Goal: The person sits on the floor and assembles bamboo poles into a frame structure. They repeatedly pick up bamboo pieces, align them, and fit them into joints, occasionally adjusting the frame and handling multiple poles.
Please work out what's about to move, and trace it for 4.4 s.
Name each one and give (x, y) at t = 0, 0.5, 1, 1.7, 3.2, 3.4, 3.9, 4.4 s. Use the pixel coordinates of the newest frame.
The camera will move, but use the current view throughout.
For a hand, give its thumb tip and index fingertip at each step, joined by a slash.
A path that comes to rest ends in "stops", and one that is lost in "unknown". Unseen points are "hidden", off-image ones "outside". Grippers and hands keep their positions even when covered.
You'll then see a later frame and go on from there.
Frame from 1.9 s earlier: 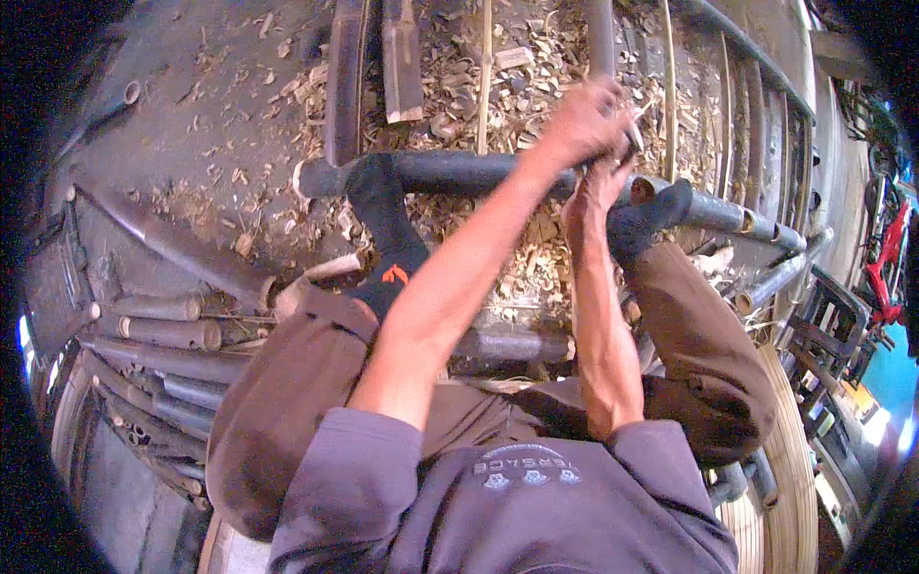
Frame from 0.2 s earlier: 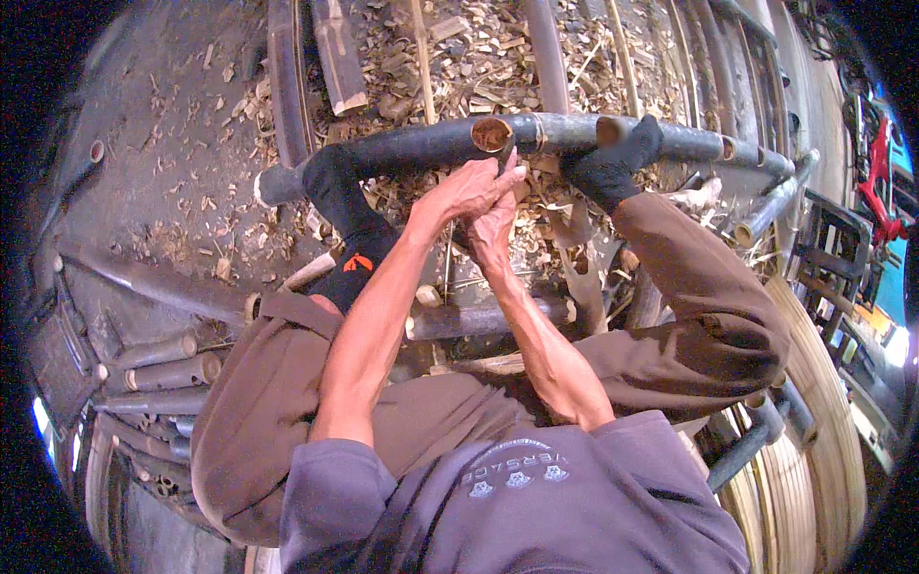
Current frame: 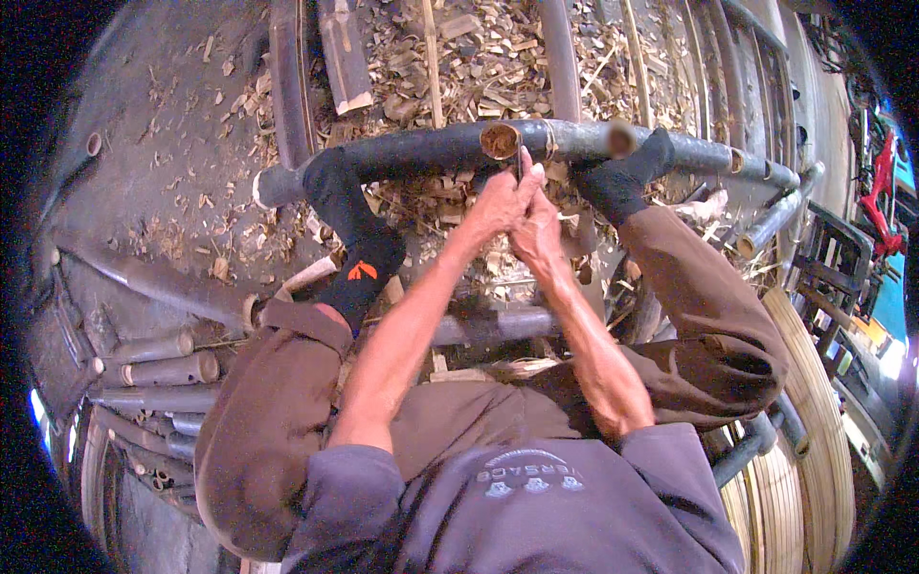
dark-handled carving knife: (523, 166) (547, 160) (523, 165) (546, 136) (483, 121) (483, 205) (654, 175) (493, 83)
left hand: (533, 168)/(518, 187) (554, 158)/(534, 184) (552, 176)/(513, 194) (525, 107)/(542, 123) (508, 76)/(477, 70) (475, 93)/(461, 88) (471, 59)/(459, 61) (437, 19)/(453, 21)
right hand: (504, 191)/(525, 154) (515, 193)/(529, 153) (495, 187)/(510, 172) (552, 148)/(538, 133) (425, 126)/(447, 103) (492, 178)/(481, 181) (652, 186)/(701, 121) (465, 25)/(450, 56)

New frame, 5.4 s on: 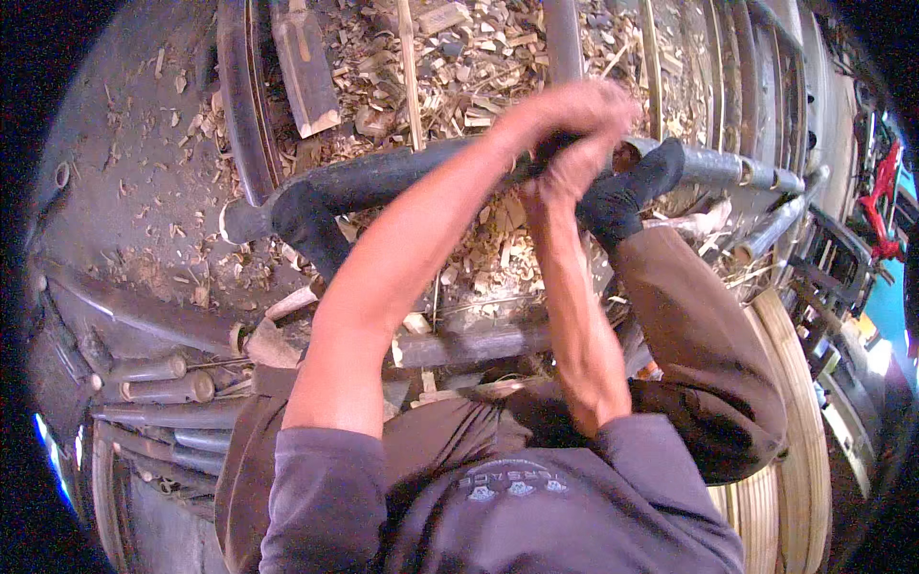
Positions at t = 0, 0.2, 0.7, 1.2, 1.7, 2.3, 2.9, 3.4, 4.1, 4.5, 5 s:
dark-handled carving knife: (557, 145) (485, 107) (406, 137) (487, 107) (444, 111) (559, 177) (454, 119) (474, 97) (590, 133) (521, 242) (493, 228)
left hand: (633, 124)/(633, 120) (517, 36)/(506, 27) (346, 106)/(373, 92) (492, 19)/(496, 25) (394, 61)/(418, 61) (649, 164)/(617, 158) (420, 28)/(406, 30) (440, 23)/(457, 31) (554, 112)/(529, 155) (550, 227)/(519, 206) (525, 196)/(501, 195)
right hand: (630, 119)/(603, 89) (528, 23)/(518, 26) (374, 128)/(371, 97) (491, 39)/(489, 30) (416, 85)/(413, 62) (632, 184)/(604, 136) (436, 42)/(396, 59) (467, 38)/(464, 30) (609, 141)/(633, 120) (490, 250)/(561, 210) (477, 211)/(510, 173)

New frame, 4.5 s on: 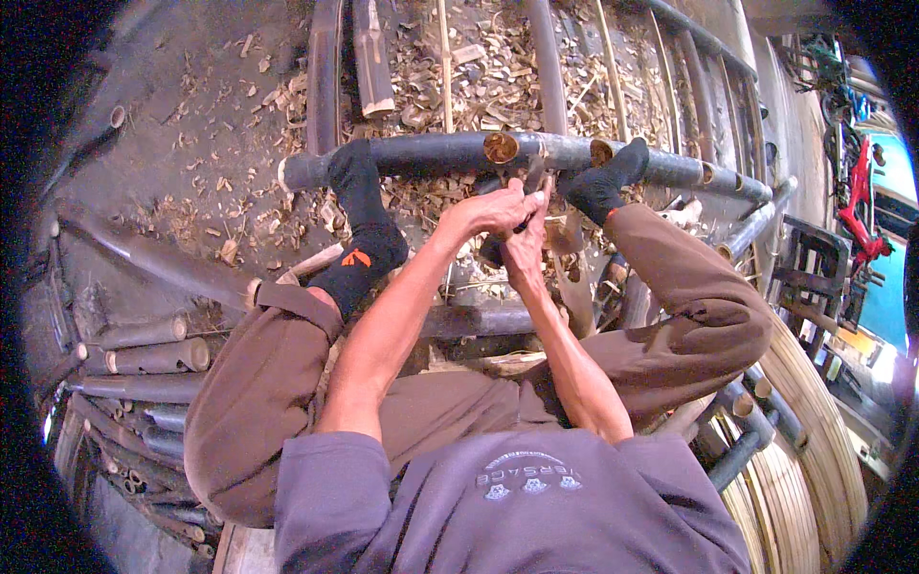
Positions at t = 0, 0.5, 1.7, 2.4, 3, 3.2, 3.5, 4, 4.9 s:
dark-handled carving knife: (520, 212) (497, 206) (474, 153) (460, 244) (475, 261) stops
short brown bamboo tube: (372, 55) (372, 55) (372, 55) (386, 33) (451, 10) (359, 12) (329, 24) (464, 44) (573, 86)
curved wooden club mallet: (681, 217) (681, 217) (681, 217) (681, 217) (681, 217) (681, 217) (681, 217) (665, 233) (839, 251)
left hand: (542, 197)/(517, 195) (521, 173)/(502, 187) (500, 158)/(460, 166) (406, 67)/(397, 74) outside outside outside outside (557, 65)/(521, 19)
right hand: (496, 210)/(549, 179) (484, 187)/(509, 163) (466, 151)/(454, 152) (460, 273)/(464, 233) (755, 313)/(763, 301) (649, 271)/(652, 266) (626, 228)/(649, 222) (648, 214)/(654, 212) (826, 262)/(828, 261)

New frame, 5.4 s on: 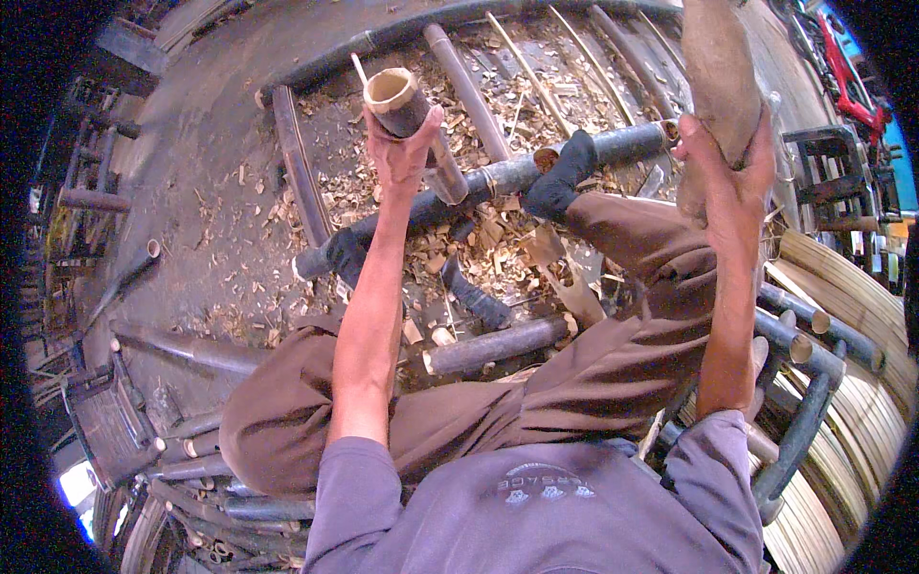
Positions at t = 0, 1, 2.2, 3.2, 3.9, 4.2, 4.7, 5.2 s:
short brown bamboo tube: (421, 136) (443, 138) (454, 133) (448, 159) (458, 144) (448, 148) (463, 146) (465, 148)
curved wooden club mallet: (718, 93) (519, 67) (541, 12) (560, 6) (490, 88) (470, 98) (697, 172) hidden
left hand: (438, 111)/(397, 93) (476, 126)/(436, 108) (494, 131)/(452, 107) (500, 145)/(443, 120) (499, 149)/(447, 127) (481, 152)/(441, 133) (404, 74)/(436, 97) (415, 71)/(439, 96)
right hand: (686, 118)/(723, 91) (500, 101)/(502, 33) (528, 134)/(533, 54) (596, 106)/(634, 46) (544, 150)/(544, 68) (544, 172)/(535, 87) (677, 221)/(706, 191) (670, 245)/(679, 229)

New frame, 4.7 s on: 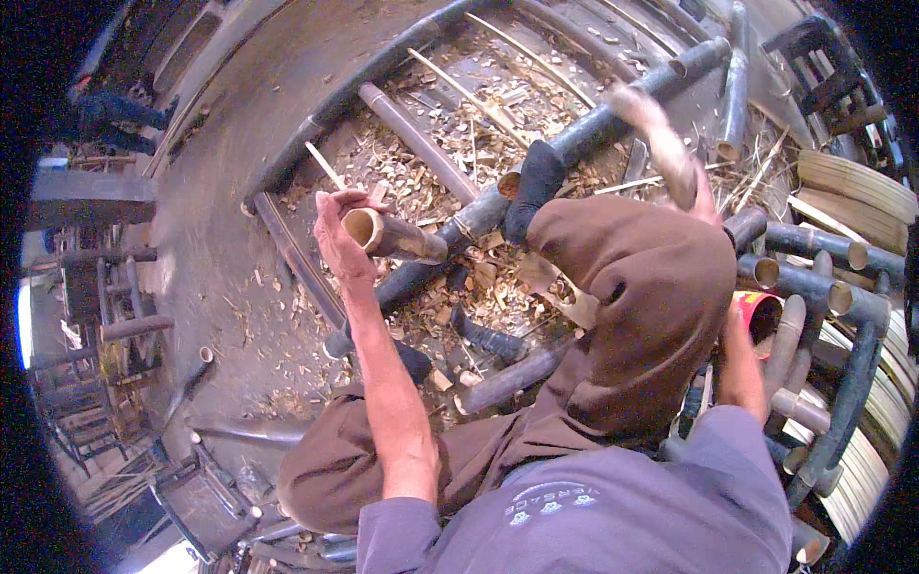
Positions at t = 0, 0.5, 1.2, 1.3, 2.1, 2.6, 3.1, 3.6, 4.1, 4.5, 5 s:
short brown bamboo tube: (393, 238) (403, 238) (367, 223) (388, 216) (395, 222) (386, 226) (339, 193) (284, 305) (327, 370) (319, 360) (319, 360)
left hand: (316, 197)/(359, 194) (326, 186)/(361, 192) (323, 208)/(317, 182) (309, 221)/(309, 197) (352, 202)/(360, 194) (370, 212)/(376, 217) (352, 180)/(286, 133) (301, 294)/(276, 303) (310, 340)/(292, 354) (379, 257)/(360, 248) (408, 256)/(394, 252)
right hand: (658, 206)/(683, 159) (664, 227)/(672, 205) (344, 202)/(338, 205) (332, 233)/(341, 237) (316, 224)/(319, 231) (359, 202)/(368, 201) (414, 129)/(438, 66) (436, 241)/(439, 236) (455, 256)/(449, 255) (452, 245)/(449, 222) (484, 332)/(473, 292)

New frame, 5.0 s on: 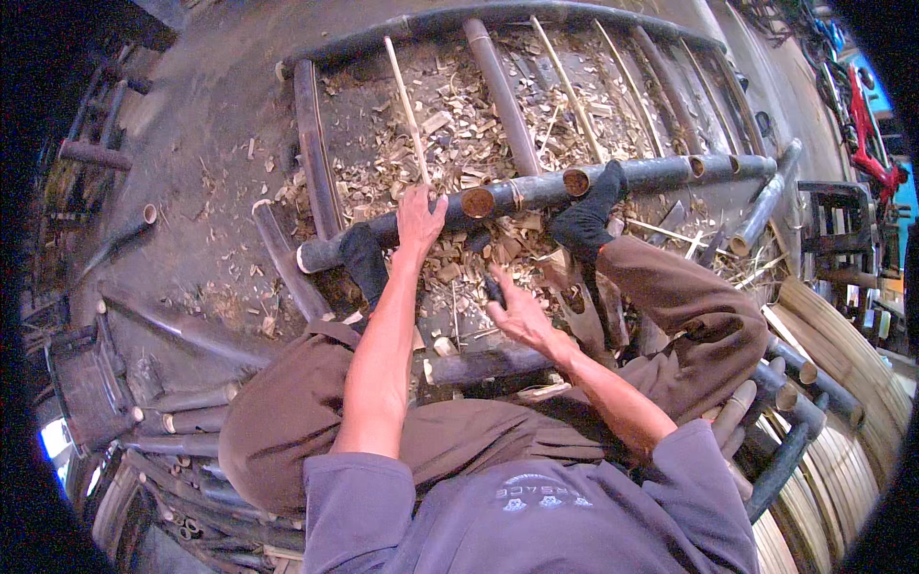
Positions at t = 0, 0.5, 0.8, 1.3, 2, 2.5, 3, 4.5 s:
dark-handled carving knife: (497, 294) (504, 241) (509, 245) (513, 232) (510, 223) (442, 210) (501, 230) (502, 253)
left hand: (447, 196)/(432, 186) (525, 232)/(512, 245) (530, 224)/(509, 236) (519, 210)/(506, 241) (503, 191)/(513, 210) (418, 186)/(416, 191) (459, 206)/(439, 188) (504, 202)/(453, 189)
right hand: (496, 306)/(502, 262) (488, 247)/(512, 222) (495, 249)/(519, 222) (500, 251)/(508, 211) (505, 225)/(503, 196) (425, 210)/(471, 201) (488, 241)/(504, 220) (498, 227)/(489, 247)

